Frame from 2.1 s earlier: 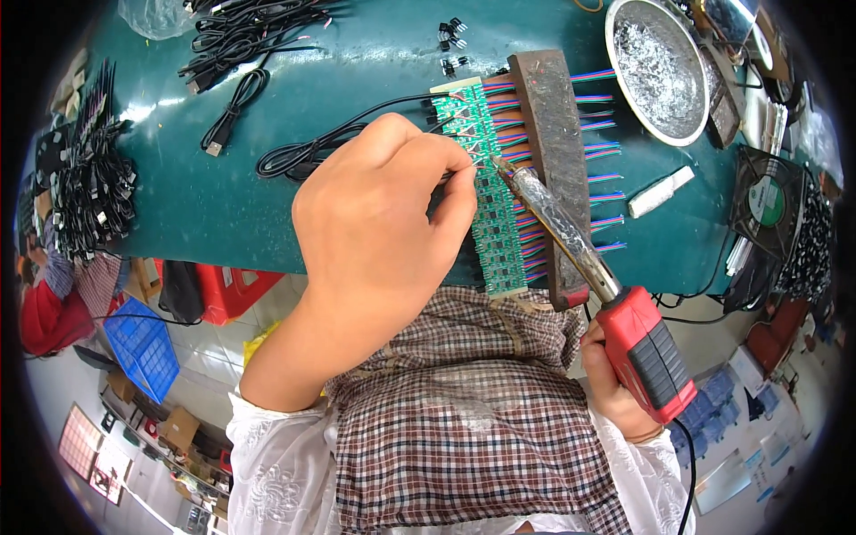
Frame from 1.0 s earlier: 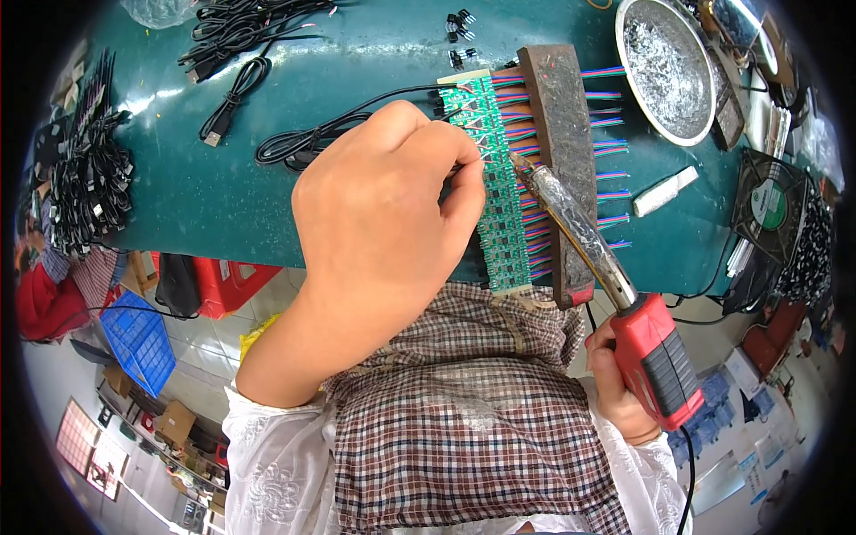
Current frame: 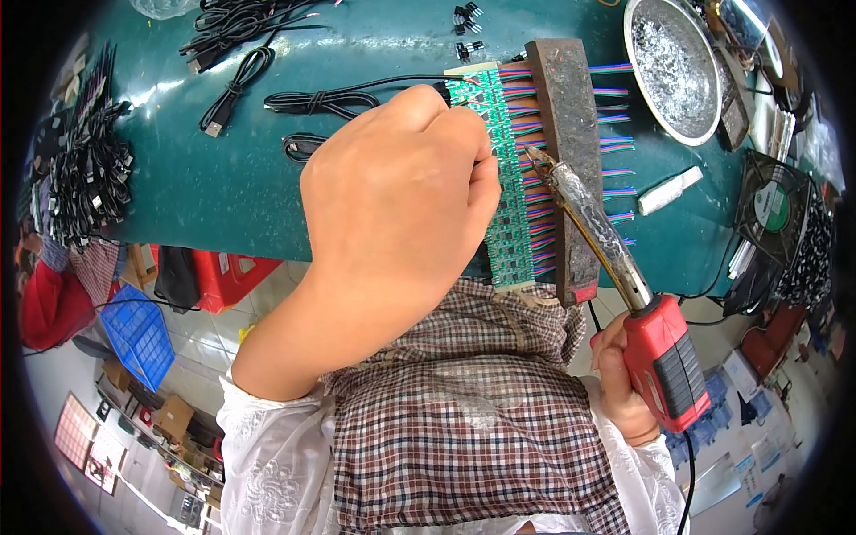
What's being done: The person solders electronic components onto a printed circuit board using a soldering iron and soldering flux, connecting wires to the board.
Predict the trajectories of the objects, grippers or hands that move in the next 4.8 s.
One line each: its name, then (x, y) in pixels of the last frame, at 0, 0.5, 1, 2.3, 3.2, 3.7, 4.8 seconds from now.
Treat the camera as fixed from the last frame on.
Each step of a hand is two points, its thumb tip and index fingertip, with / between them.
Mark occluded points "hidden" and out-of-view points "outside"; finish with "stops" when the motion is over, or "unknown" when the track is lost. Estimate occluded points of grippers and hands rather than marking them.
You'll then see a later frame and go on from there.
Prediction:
red soldering gun: (654, 332) (670, 314) (681, 296) (721, 191) (702, 312) (625, 345) (629, 347)
coiled black USB cable: (237, 88) (237, 88) (266, 71) (359, 254) hidden hidden hidden
left hand: (462, 160)/(463, 152) (457, 175)/(451, 164) (275, 85)/(264, 74) (508, 278)/(535, 253) (457, 194)/(457, 185) (468, 179)/(463, 173) (464, 177)/(459, 174)
right hand: (586, 359)/(599, 338) (613, 338)/(625, 331) (636, 316)/(648, 309) (570, 274)/(622, 210) (618, 342)/(648, 300) (575, 354)/(600, 335) (582, 352)/(600, 338)

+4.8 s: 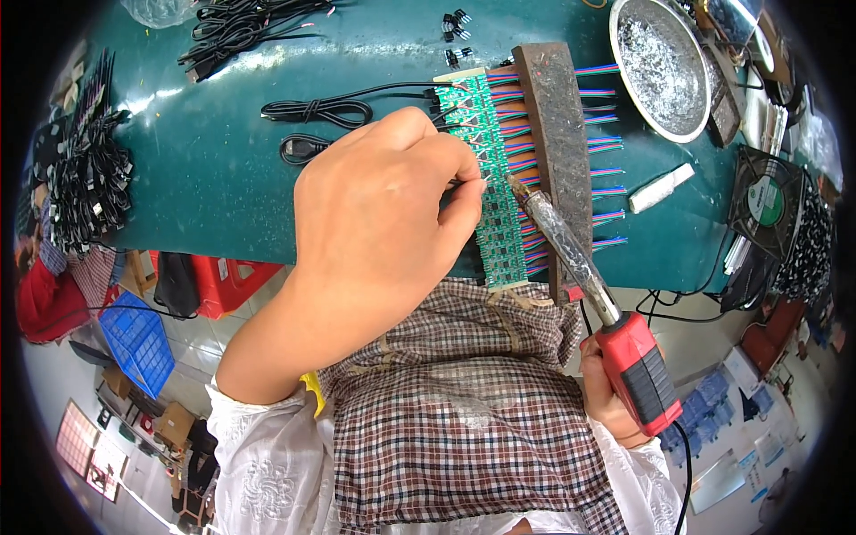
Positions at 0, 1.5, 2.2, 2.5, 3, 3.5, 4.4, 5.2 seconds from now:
red soldering gun: (625, 344) (640, 336) (641, 317) (647, 321) (650, 311) (672, 307) (664, 257) (712, 287)
coiled black USB cable: hidden hidden (272, 30) (194, 18) (235, 37) (339, 175) (483, 271) (442, 226)
left hand: (457, 181)/(452, 178) (454, 173)/(449, 170) (287, 52)/(280, 38) (116, 34)/(125, 23) outside (400, 132)/(388, 126) (489, 272)/(496, 263) (457, 219)/(457, 220)
right hand: (578, 351)/(595, 336) (581, 357)/(600, 336) (589, 342)/(599, 329) (595, 343)/(602, 334) (593, 341)/(601, 328) (602, 334)/(614, 313) (550, 313)/(576, 282) (584, 318)/(636, 277)

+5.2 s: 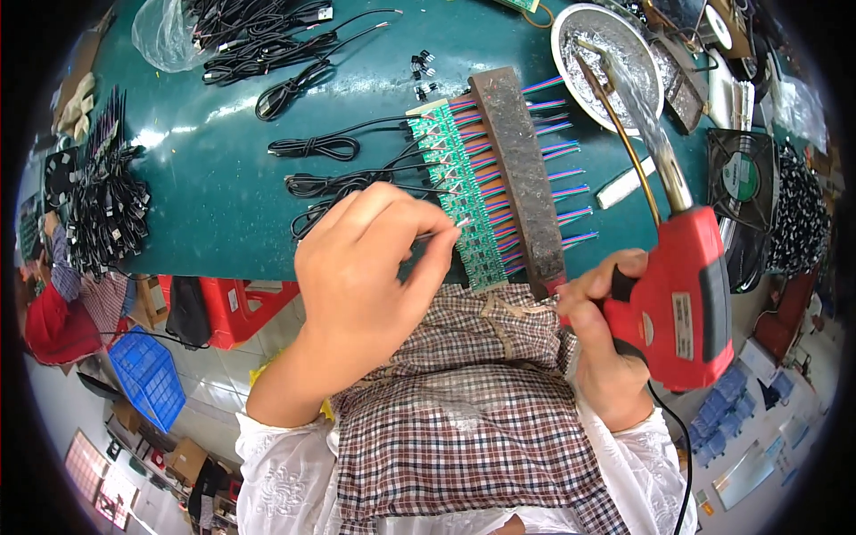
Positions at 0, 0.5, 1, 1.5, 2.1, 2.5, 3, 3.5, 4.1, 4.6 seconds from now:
red soldering gun: (683, 261) (614, 346) (596, 341) (606, 343) (604, 339) (596, 334) (616, 336) (619, 328) (618, 343) (597, 351)
coiled black USB cable: (425, 238) (433, 224) (433, 227) (434, 229) hidden hidden hidden (380, 241) hidden hidden
coiled black USB cable: (294, 88) (294, 88) (294, 88) (294, 88) (294, 88) (294, 88) (294, 88) (338, 51) (430, 245) (438, 249)
left hand: (437, 231)/(435, 230) (440, 215)/(436, 213) (440, 218)/(436, 214) (441, 217)/(437, 215) (439, 207)/(438, 202) (439, 207)/(438, 202) (440, 207)/(436, 202) (355, 57)/(346, 49) (439, 233)/(436, 228) (447, 233)/(443, 236)
right hand: (563, 309)/(607, 263) (564, 364)/(585, 341) (563, 352)/(572, 343) (563, 350)/(582, 338) (567, 347)/(580, 331) (564, 349)/(572, 336) (566, 351)/(583, 338) (570, 355)/(580, 343) (565, 362)/(582, 348) (571, 364)/(576, 354)

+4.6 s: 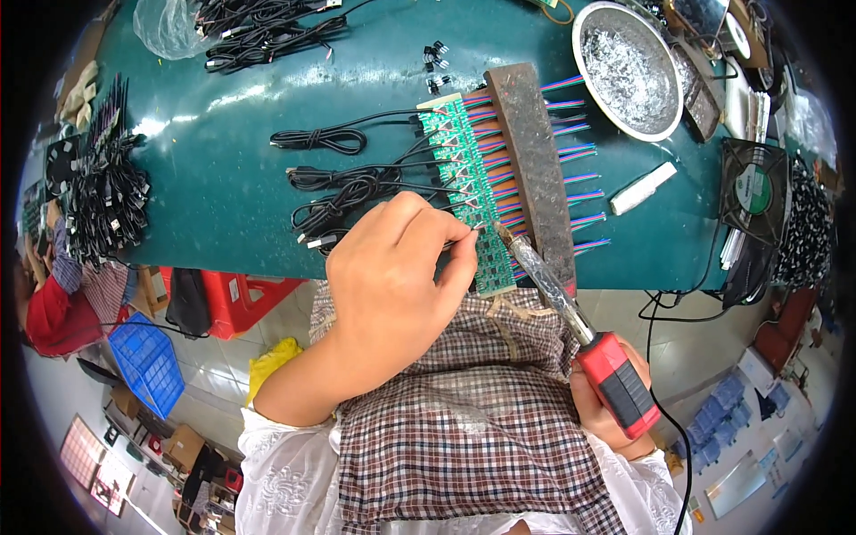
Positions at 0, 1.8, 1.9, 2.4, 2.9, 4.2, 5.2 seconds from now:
red soldering gun: (602, 358) (613, 362) (613, 362) (611, 359) (598, 352) (624, 347) (668, 315)
coiled black USB cable: (445, 250) (452, 256) (452, 256) (451, 256) (449, 251) (376, 270) (376, 270)
coiled black USB cable: hidden hidden hidden hidden hidden (315, 4) (304, 32)
left hand: (456, 233)/(451, 237) (459, 234)/(450, 243) (459, 234)/(450, 243) (460, 231)/(452, 241) (456, 225)/(449, 234) outside outside
right hand: (574, 370)/(580, 361) (579, 360)/(587, 359) (579, 362)/(585, 359) (576, 362)/(584, 356) (573, 364)/(581, 354) (580, 363)/(593, 353) (601, 338)/(611, 326)

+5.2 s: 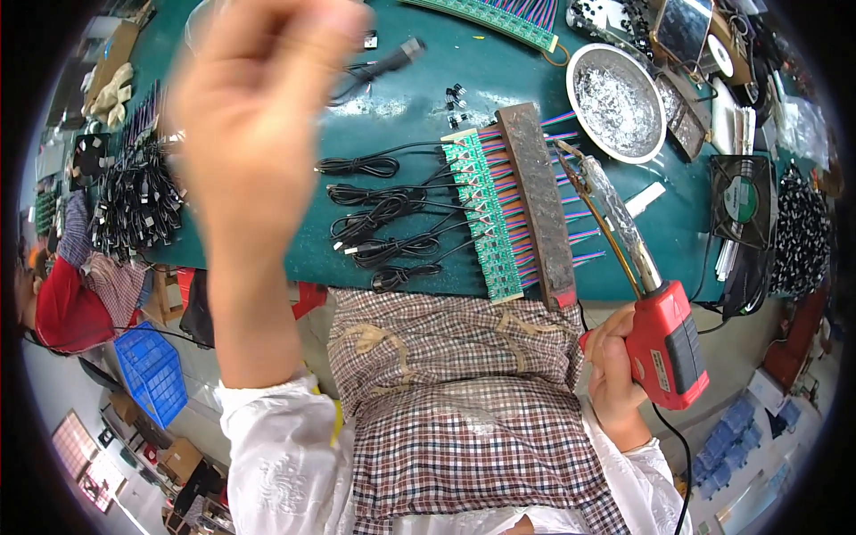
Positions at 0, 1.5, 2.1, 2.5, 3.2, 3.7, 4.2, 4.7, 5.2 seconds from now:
red soldering gun: (661, 317) (609, 275) (633, 263) (614, 279) (640, 348) (603, 374) (595, 373) (607, 375) (598, 370)
coiled black USB cable: (368, 74) (478, 323) (459, 326) (466, 329) (464, 276) (469, 277) stops
left hand: (295, 14)/(307, 12) (499, 324)/(496, 320) (489, 325)/(482, 317) (499, 327)/(492, 320) (481, 261)/(469, 268) (474, 256)/(467, 266) unknown
right hand: (600, 340)/(610, 331) (522, 325)/(564, 277) (529, 329)/(558, 286) (520, 326)/(546, 300) (570, 372)/(582, 362) (568, 387)/(580, 372) stops

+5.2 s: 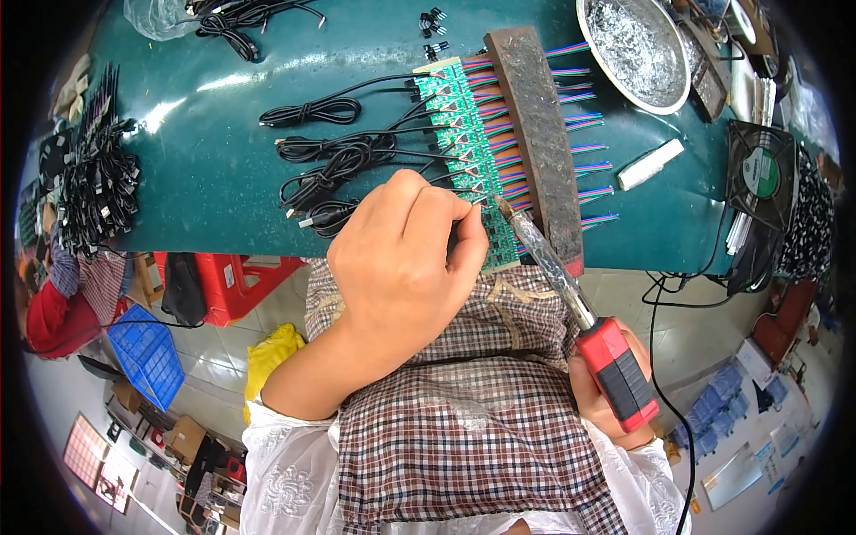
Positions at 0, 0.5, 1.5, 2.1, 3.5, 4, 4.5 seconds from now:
red soldering gun: (602, 346) (612, 349) (622, 325) (646, 302) (707, 279) (654, 333) (627, 360)
coiled black USB cable: (453, 235) (449, 241) (440, 251) (440, 251) (440, 251) hidden hidden
coiled black USB cable: (234, 37) (234, 37) (237, 36) (486, 257) (432, 315) (432, 270) (425, 219)
right hand: (572, 358)/(580, 346) (570, 358)/(580, 345) (576, 355)/(586, 342) (577, 335)/(586, 322) (560, 305)/(613, 274) (568, 363)/(596, 330) (578, 364)/(595, 355)

